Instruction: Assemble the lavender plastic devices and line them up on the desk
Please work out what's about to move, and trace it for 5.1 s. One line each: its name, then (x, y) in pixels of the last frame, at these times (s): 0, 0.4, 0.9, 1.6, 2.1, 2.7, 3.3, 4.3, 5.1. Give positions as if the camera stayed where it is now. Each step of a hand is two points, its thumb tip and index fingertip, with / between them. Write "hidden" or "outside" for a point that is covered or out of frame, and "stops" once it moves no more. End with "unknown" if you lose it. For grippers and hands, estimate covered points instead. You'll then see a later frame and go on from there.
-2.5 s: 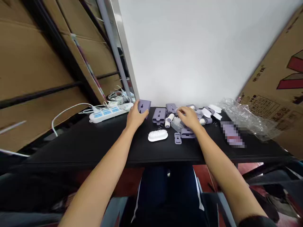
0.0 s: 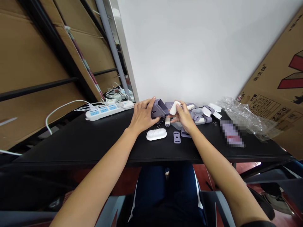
lavender plastic housing: (159, 108) (160, 112) (161, 113) (161, 112) (162, 112) (162, 112) (162, 112) (158, 112) (159, 116)
white end cap: (175, 108) (173, 109) (172, 111) (171, 111) (172, 110) (170, 111) (170, 111) (166, 108) (167, 115)
left hand: (157, 116)/(155, 97) (156, 117)/(161, 104) (157, 118)/(163, 105) (158, 117)/(163, 104) (158, 118)/(164, 104) (158, 118)/(164, 104) (158, 117)/(165, 105) (160, 119)/(159, 100) (157, 122)/(162, 107)
right hand: (176, 104)/(175, 101) (174, 106)/(174, 103) (169, 110)/(170, 105) (170, 110)/(168, 104) (171, 108)/(171, 104) (168, 111)/(167, 103) (169, 110)/(167, 102) (165, 116)/(165, 102) (167, 123)/(164, 106)

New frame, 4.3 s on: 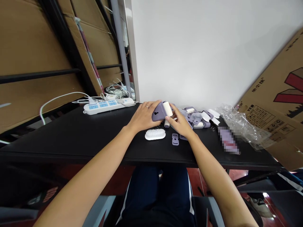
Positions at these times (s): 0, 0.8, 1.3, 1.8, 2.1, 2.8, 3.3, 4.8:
lavender plastic housing: (159, 112) (159, 116) (159, 115) (146, 102) (144, 104) (144, 105) (144, 105) (164, 107)
white end cap: (168, 109) (167, 116) (167, 115) (140, 89) hidden hidden hidden (164, 97)
white oval brush head: (155, 134) (155, 134) (155, 134) (155, 134) (155, 134) (155, 134) (155, 134) (174, 110)
left hand: (160, 120)/(161, 101) (157, 122)/(164, 107) (157, 122)/(163, 106) (149, 100)/(139, 92) (142, 95)/(145, 100) (141, 95)/(146, 100) (141, 95)/(146, 100) (165, 102)/(165, 103)
right hand: (166, 117)/(167, 103) (167, 124)/(165, 107) (167, 123)/(166, 106) (170, 122)/(168, 119) (177, 119)/(175, 117) (175, 121)/(175, 120) (171, 123)/(170, 118) (175, 109)/(177, 110)

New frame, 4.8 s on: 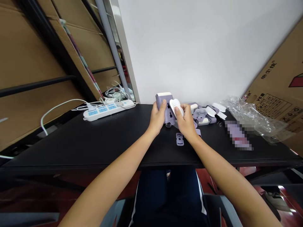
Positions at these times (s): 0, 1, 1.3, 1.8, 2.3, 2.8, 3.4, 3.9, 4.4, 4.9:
lavender plastic housing: (165, 105) (165, 109) (161, 108) (162, 109) (163, 111) (165, 113) (164, 114) (164, 115) (162, 118) (161, 119)
white end cap: (164, 94) (164, 93) (165, 95) (168, 96) (169, 97) (169, 99) (171, 100) (172, 101) (171, 105) (169, 105)
white oval brush head: (176, 108) (174, 113) (169, 110) (169, 113) (170, 115) (171, 116) (171, 116) (170, 118) (168, 121) (167, 121)
left hand: (165, 100)/(165, 101) (163, 99)/(166, 95) (156, 98)/(168, 102) (164, 99)/(173, 103) (167, 103)/(173, 105) (170, 103)/(175, 107) (170, 104)/(175, 108) (168, 104)/(174, 108) (167, 105)/(174, 109) (167, 104)/(172, 109)
right hand: (177, 107)/(179, 108) (171, 111)/(172, 112) (166, 119)/(171, 101) (167, 124)/(170, 101) (165, 129)/(170, 101) (165, 131)/(171, 100) (166, 130)/(170, 104) (165, 133)/(169, 103) (165, 133)/(167, 105) (164, 132)/(167, 106)

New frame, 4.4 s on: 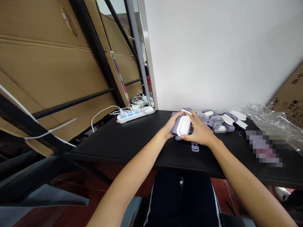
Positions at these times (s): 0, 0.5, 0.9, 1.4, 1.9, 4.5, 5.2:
lavender plastic housing: (178, 124) (177, 124) (176, 121) (176, 120) (180, 120) (162, 123) (166, 123)
white end cap: (187, 112) (185, 111) (182, 108) (181, 108) (183, 108) hidden hidden
white oval brush head: (184, 126) (183, 126) (183, 124) (183, 123) (186, 121) (161, 119) (162, 119)
left hand: (184, 111)/(190, 115) (183, 110)/(188, 116) (182, 108)/(181, 110) (182, 109)/(180, 110) (184, 108)/(183, 110) (158, 114)/(158, 115) (195, 148)/(195, 139)
right hand: (180, 138)/(183, 111) (180, 136)/(183, 112) (181, 134)/(183, 114) (180, 132)/(182, 114) (181, 124)/(185, 110) (192, 121)/(190, 117) (211, 104)/(211, 107)

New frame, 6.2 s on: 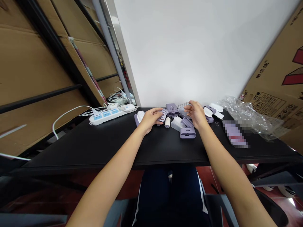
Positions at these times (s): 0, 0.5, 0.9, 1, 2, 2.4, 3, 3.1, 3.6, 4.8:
small lavender slotted plate: (162, 116) (163, 116) (163, 115) (163, 114) (166, 114) (166, 114) (167, 114) stops
metal coil spring: (183, 105) (178, 109) (179, 108) (179, 108) (182, 115) (183, 110) stops
left hand: (164, 113)/(164, 110) (165, 116)/(166, 111) (166, 116)/(167, 111) (166, 116)/(166, 112) (168, 116)/(170, 110) (169, 117)/(171, 109) (169, 118)/(171, 109) (169, 118)/(171, 109) stops
right hand: (189, 99)/(190, 104) (181, 103)/(184, 105) (181, 104)/(184, 104) (180, 105)/(183, 104) (171, 117)/(170, 113) (171, 111)/(173, 110) stops

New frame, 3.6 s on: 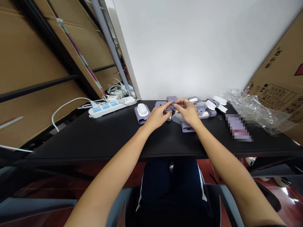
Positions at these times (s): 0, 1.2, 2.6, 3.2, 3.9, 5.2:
metal coil spring: (186, 103) (186, 103) (185, 103) (185, 103) (185, 103) (175, 109)
right hand: (174, 105)/(175, 104) (173, 105)/(176, 105) (173, 104)/(176, 105) (172, 104)/(176, 105) (173, 103)/(177, 104) (172, 112)/(170, 106)

